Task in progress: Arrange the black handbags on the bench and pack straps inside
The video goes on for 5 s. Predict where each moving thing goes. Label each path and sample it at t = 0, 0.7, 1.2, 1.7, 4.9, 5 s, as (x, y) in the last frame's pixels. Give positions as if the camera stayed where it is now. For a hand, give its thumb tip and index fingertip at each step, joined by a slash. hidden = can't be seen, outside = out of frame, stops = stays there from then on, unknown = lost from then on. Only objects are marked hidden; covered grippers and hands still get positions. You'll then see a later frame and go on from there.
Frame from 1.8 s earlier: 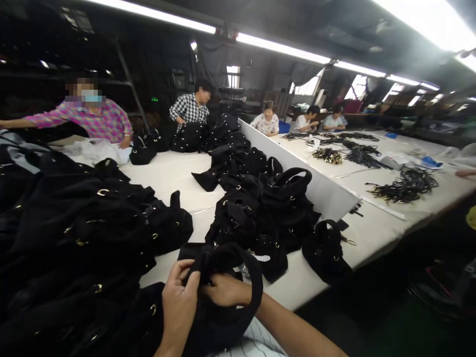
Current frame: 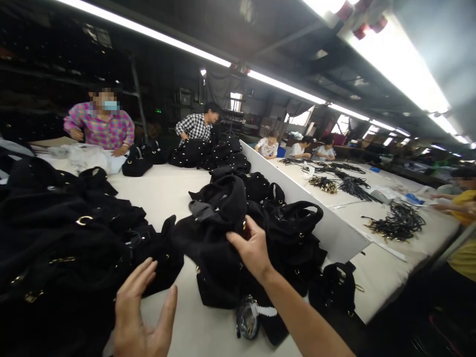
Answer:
black handbag with gold rings: (214, 238) (233, 223) (225, 225) (230, 220) (235, 221) (235, 221)
left hand: (175, 288)/(151, 263) (205, 231)/(193, 231) (211, 234)/(211, 232) (222, 224)/(214, 217) unknown
right hand: (227, 234)/(229, 224) (215, 229)/(217, 225) (216, 214)/(218, 217) (236, 196)/(242, 193) (262, 241)/(251, 239) (262, 244)/(252, 241)

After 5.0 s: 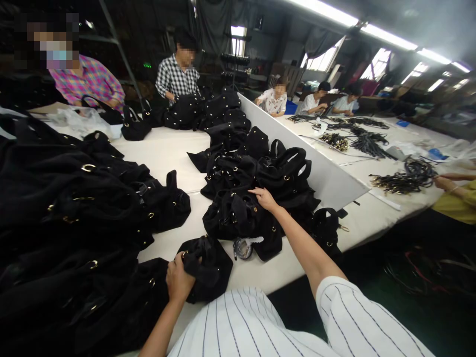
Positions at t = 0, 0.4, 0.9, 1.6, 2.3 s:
right hand: (257, 194)/(247, 192) (260, 234)/(258, 213) (245, 206)/(247, 194) (247, 218)/(253, 211) (242, 264)/(241, 253)

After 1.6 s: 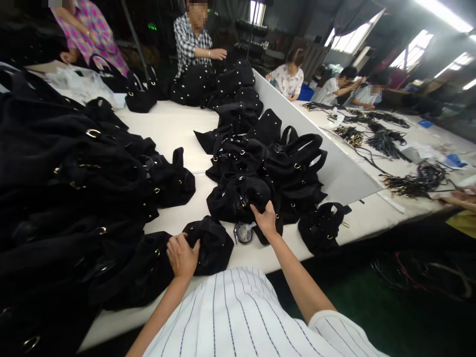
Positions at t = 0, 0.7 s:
right hand: (253, 204)/(259, 198) (242, 246)/(242, 236)

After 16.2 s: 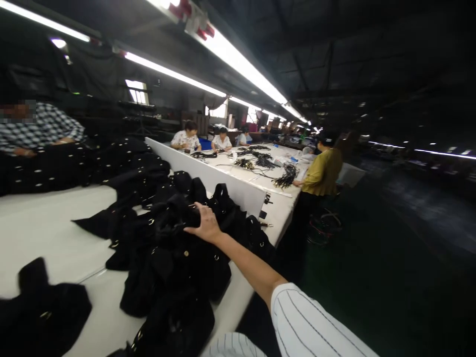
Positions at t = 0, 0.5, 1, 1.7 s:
black handbag with gold rings: (176, 220) (179, 223) (183, 207) (184, 216)
right hand: (186, 230)/(196, 204) (194, 237)/(209, 211) (192, 223)/(202, 210) (213, 278)/(214, 277)

